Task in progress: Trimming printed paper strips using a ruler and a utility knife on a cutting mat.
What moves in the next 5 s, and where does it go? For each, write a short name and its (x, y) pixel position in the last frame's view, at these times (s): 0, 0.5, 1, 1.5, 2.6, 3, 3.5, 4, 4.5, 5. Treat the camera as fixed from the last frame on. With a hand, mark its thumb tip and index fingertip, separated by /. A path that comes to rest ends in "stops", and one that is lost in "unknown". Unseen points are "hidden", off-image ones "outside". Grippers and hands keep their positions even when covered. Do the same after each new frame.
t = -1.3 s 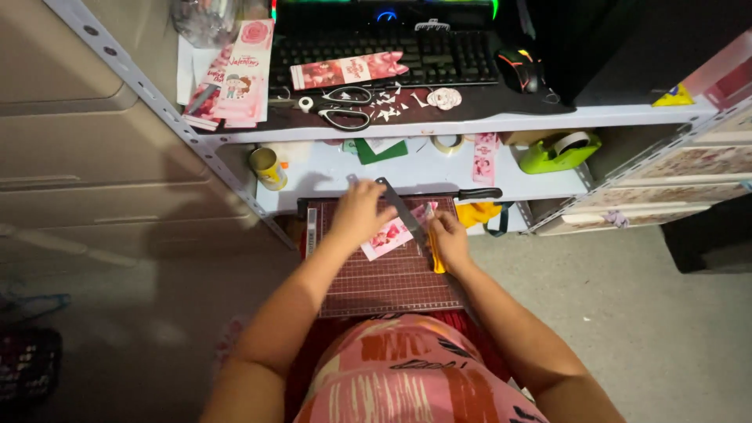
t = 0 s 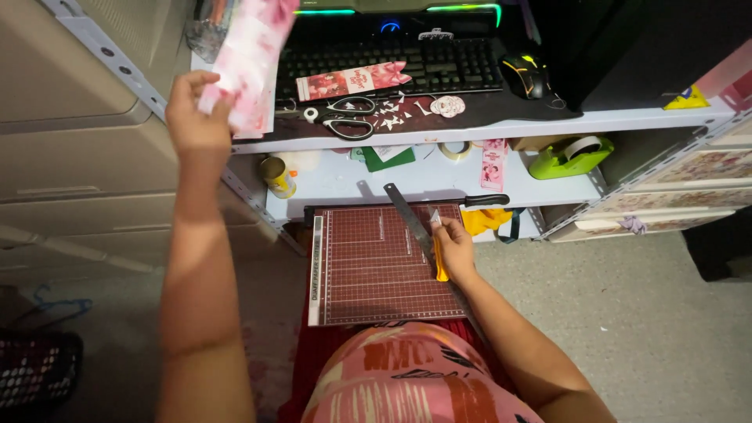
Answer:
pink printed paper strip with bow end: (251, 59) (281, 79) (275, 90) stops
red and pink paper strip with bow end: (351, 81) (351, 81) (357, 53) (412, 261) (398, 282) (398, 282) (394, 240) stops
long steel ruler: (432, 256) (434, 258) (435, 258) (434, 254) (451, 265) (453, 268) (423, 254) (433, 283) stops
yellow utility knife: (438, 248) (437, 248) (438, 248) (440, 257) (452, 243) (465, 249) (443, 253) stops
left hand: (230, 95)/(217, 80) (315, 99)/(303, 64) (316, 61)/(312, 63) (380, 275)/(376, 277) (420, 198)/(402, 195) (420, 242)/(408, 213) (397, 251)/(392, 232) (399, 247)/(391, 229) (406, 254)/(392, 230) (404, 252)/(393, 229)
right hand: (434, 223)/(433, 225) (433, 225)/(430, 226) (432, 225)/(430, 227) (433, 226)/(432, 222) (436, 227)/(445, 220) (443, 235)/(451, 223) (422, 240)/(428, 227) (421, 254)/(428, 236) (425, 243)/(434, 230) (424, 253)/(432, 231)

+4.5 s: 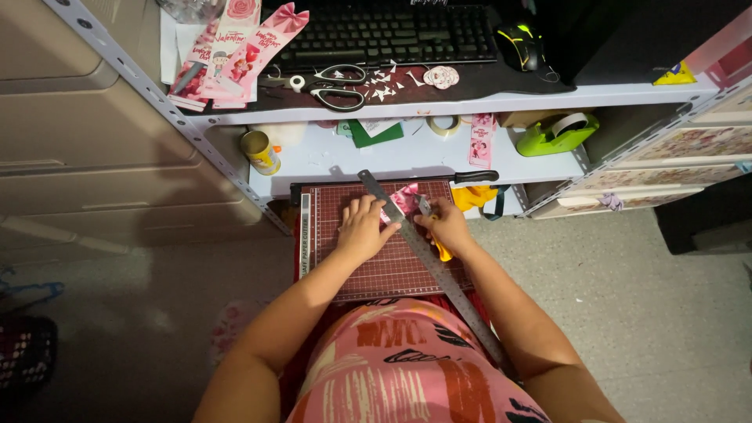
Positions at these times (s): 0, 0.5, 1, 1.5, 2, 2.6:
yellow utility knife: (434, 230) (432, 231) (431, 231) (429, 224) (429, 215) (429, 216)
right hand: (416, 218)/(425, 204) (415, 227)/(422, 206) (415, 229)/(422, 206) (412, 210)/(415, 202) (411, 209)/(409, 196) (411, 210)/(409, 196)

